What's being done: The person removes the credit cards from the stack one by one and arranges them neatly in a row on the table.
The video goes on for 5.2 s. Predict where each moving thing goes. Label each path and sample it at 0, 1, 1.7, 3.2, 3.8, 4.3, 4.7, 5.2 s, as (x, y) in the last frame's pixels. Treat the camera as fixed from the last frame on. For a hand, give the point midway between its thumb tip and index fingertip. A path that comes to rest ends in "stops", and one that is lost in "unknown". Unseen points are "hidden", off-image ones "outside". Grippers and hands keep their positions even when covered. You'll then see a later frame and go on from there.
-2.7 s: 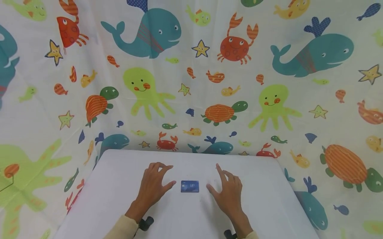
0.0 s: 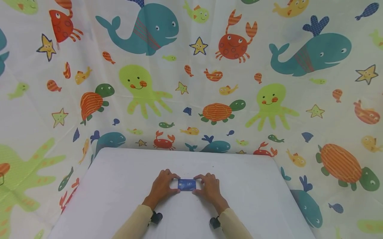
blue credit card: (187, 185) (187, 184) (184, 184) (170, 189) (162, 192) (155, 195) (149, 197) (142, 199)
left hand: (176, 185) (176, 184) (173, 184) (157, 191) (150, 192) (142, 197) (135, 199) (129, 200)
right hand: (190, 185) (190, 185) (187, 184) (172, 190) (165, 193) (158, 197) (152, 199) (145, 200)

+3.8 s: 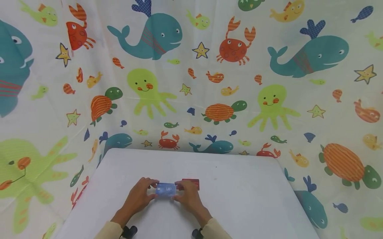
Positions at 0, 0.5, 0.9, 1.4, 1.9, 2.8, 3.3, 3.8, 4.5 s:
blue credit card: (166, 189) (160, 193) (154, 195) (147, 195) (143, 197) (139, 199) stops
left hand: (155, 190) (147, 194) (141, 196) (135, 197) (130, 199) (126, 201) (127, 202) (127, 202) (130, 199)
right hand: (169, 191) (162, 194) (156, 196) (150, 197) (146, 199) (142, 202) (142, 202) (142, 201) (145, 199)

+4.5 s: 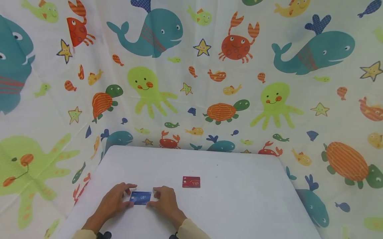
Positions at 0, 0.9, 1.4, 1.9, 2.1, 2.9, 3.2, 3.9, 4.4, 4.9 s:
left hand: (131, 197) (149, 185) (162, 183) (172, 181) (174, 181) (181, 181) stops
right hand: (146, 196) (161, 186) (174, 182) (184, 181) (188, 182) (194, 183) stops

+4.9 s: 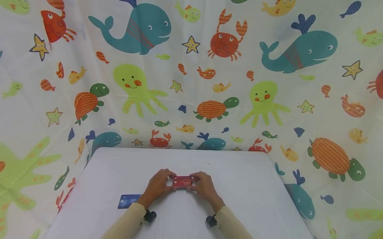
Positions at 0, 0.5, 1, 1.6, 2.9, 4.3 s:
red VIP card: (182, 182) (179, 184) (175, 187) (168, 190) (155, 195) (151, 199)
left hand: (173, 183) (170, 186) (165, 189) (157, 192) (144, 198) (140, 201)
right hand: (185, 182) (183, 185) (178, 188) (171, 190) (158, 195) (153, 200)

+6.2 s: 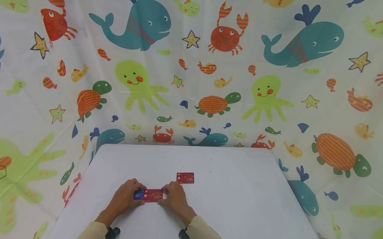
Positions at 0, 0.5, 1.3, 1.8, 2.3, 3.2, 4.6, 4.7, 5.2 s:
left hand: (142, 197) (141, 197) (141, 197) (140, 197) (141, 196) (162, 182) (175, 177) stops
right hand: (155, 196) (156, 196) (156, 196) (156, 195) (156, 195) (175, 180) (188, 177) stops

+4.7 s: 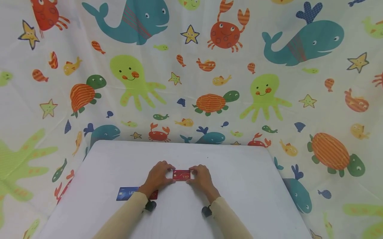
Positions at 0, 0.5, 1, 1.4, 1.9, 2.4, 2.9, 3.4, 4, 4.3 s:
red VIP card: (181, 175) (181, 175) (181, 175) (181, 174) (180, 174) (179, 174) (175, 177) (172, 182) (169, 189) (169, 191)
left hand: (171, 176) (171, 176) (171, 176) (170, 175) (170, 174) (166, 174) (163, 178) (160, 184) (158, 191) (157, 192)
right hand: (184, 176) (184, 176) (183, 176) (183, 176) (183, 175) (180, 175) (177, 178) (175, 183) (172, 189) (171, 190)

